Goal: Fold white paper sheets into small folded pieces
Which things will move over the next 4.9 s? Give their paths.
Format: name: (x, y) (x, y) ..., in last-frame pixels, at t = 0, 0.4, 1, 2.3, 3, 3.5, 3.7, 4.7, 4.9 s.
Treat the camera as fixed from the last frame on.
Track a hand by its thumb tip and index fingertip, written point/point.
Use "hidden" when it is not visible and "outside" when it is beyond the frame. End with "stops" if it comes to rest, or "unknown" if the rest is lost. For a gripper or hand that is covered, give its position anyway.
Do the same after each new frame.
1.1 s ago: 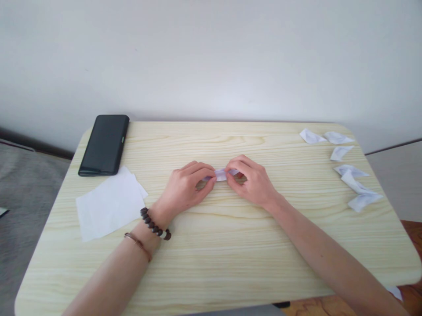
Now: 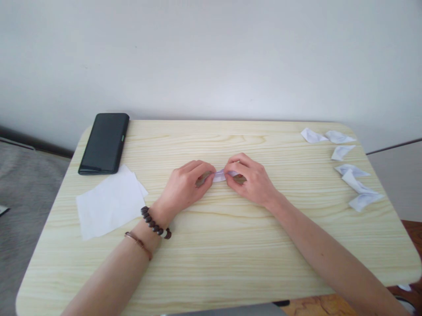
left hand: (212, 177)/(216, 175) (208, 175)/(214, 176) (216, 179)/(219, 177) (215, 179)/(215, 175) (214, 178)/(213, 177) (210, 174)/(212, 169) (207, 172)/(206, 165) (207, 171)/(206, 169) (208, 175)/(209, 167)
right hand: (229, 174)/(225, 175) (228, 177)/(221, 176) (224, 179)/(222, 178) (224, 178)/(222, 176) (226, 176)/(224, 176) (228, 179)/(227, 169) stops

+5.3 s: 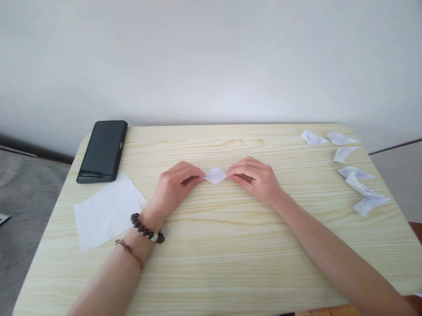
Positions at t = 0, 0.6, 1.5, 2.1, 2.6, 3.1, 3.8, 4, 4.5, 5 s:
small folded white paper boat: (216, 176) (215, 176) (218, 176) (299, 152) (315, 152) (317, 155) stops
white paper sheet: (107, 211) (107, 211) (107, 211) (107, 211) (107, 211) (107, 211) (109, 210) (112, 214) (112, 218) (106, 222)
left hand: (204, 177)/(206, 180) (204, 175)/(206, 171) (207, 179)/(206, 161) (215, 179)/(217, 168) (222, 186)/(221, 164) (209, 195)/(212, 176) (121, 232)/(123, 213) (98, 250)/(122, 219) (113, 241)/(114, 233) (105, 244)/(109, 236)
right hand: (231, 177)/(226, 178) (231, 174)/(230, 173) (235, 173)/(229, 172) (318, 149)/(316, 153) (336, 150)/(333, 150) (244, 173)/(236, 167) (230, 172)/(225, 164) stops

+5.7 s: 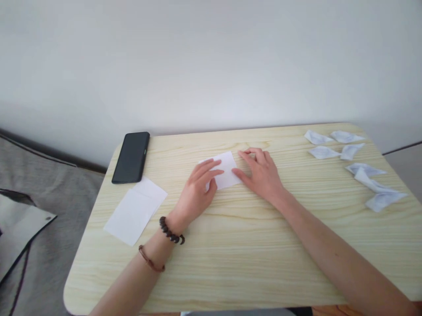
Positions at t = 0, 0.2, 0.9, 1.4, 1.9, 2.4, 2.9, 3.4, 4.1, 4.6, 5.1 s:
white paper sheet: (218, 171) (220, 166) (233, 164) (230, 172) stops
left hand: (215, 179)/(223, 172) (213, 166)/(208, 152) (226, 167)/(223, 164) (227, 167)/(225, 170) (210, 156)/(224, 161) (225, 166)/(224, 165) stops
right hand: (236, 168)/(239, 153) (234, 167)/(236, 150) (244, 161)/(244, 165) (241, 173)/(239, 175) (250, 167)/(235, 166) (249, 165)/(237, 163) (241, 170)/(236, 168) stops

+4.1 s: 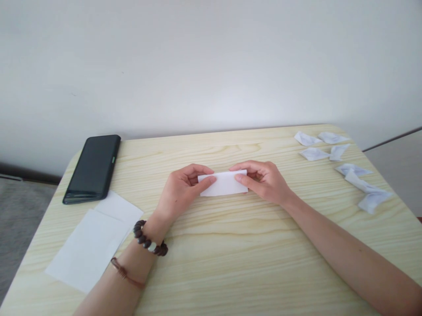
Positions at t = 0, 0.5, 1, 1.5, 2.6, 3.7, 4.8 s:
white paper sheet: (223, 183) (222, 184) (222, 185) (222, 185) (220, 183) (225, 190) (227, 191)
left hand: (218, 177)/(213, 176) (217, 176)/(214, 176) (217, 175)/(215, 176) (217, 176)/(214, 175) (217, 176)/(213, 173) (218, 180)/(222, 182) (220, 184)/(223, 184)
right hand: (236, 179)/(229, 174) (235, 180)/(228, 175) (235, 182)/(229, 175) (235, 183)/(229, 176) (232, 181)/(229, 173) (233, 184)/(235, 185) (230, 184)/(230, 187)

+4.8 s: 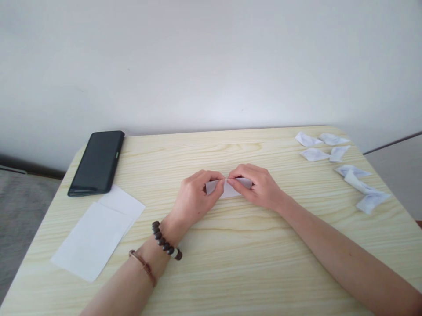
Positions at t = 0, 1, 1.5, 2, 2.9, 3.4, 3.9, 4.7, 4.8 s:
white paper sheet: (228, 188) (227, 184) (223, 182) (220, 179) (220, 208) (230, 185) (225, 185) (220, 181) (220, 181)
left hand: (221, 181)/(223, 181) (215, 176)/(217, 181) (216, 179)/(220, 173) (215, 178)/(219, 170) (223, 190)/(223, 194) (212, 187)/(206, 199) (220, 186)/(223, 174) (215, 180)/(217, 172) (215, 180)/(218, 173)
right hand: (230, 182)/(230, 184) (231, 178)/(239, 185) (231, 171)/(229, 173) (231, 175)/(225, 173) (230, 188)/(235, 194) (243, 165)/(245, 174) (232, 172)/(235, 178) (228, 176)/(224, 168) (228, 178)/(225, 169)

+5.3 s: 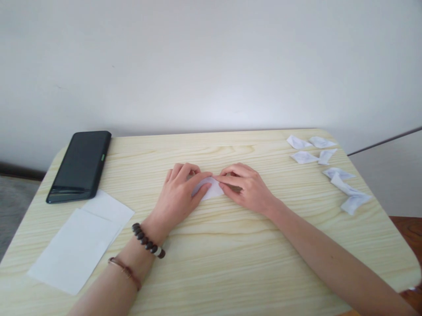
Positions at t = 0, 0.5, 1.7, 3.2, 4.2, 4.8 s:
right hand: (222, 183)/(212, 182) (224, 181)/(214, 179) (223, 184)/(211, 178) (222, 187)/(208, 182) (241, 198)/(226, 183) (225, 185)/(215, 178)

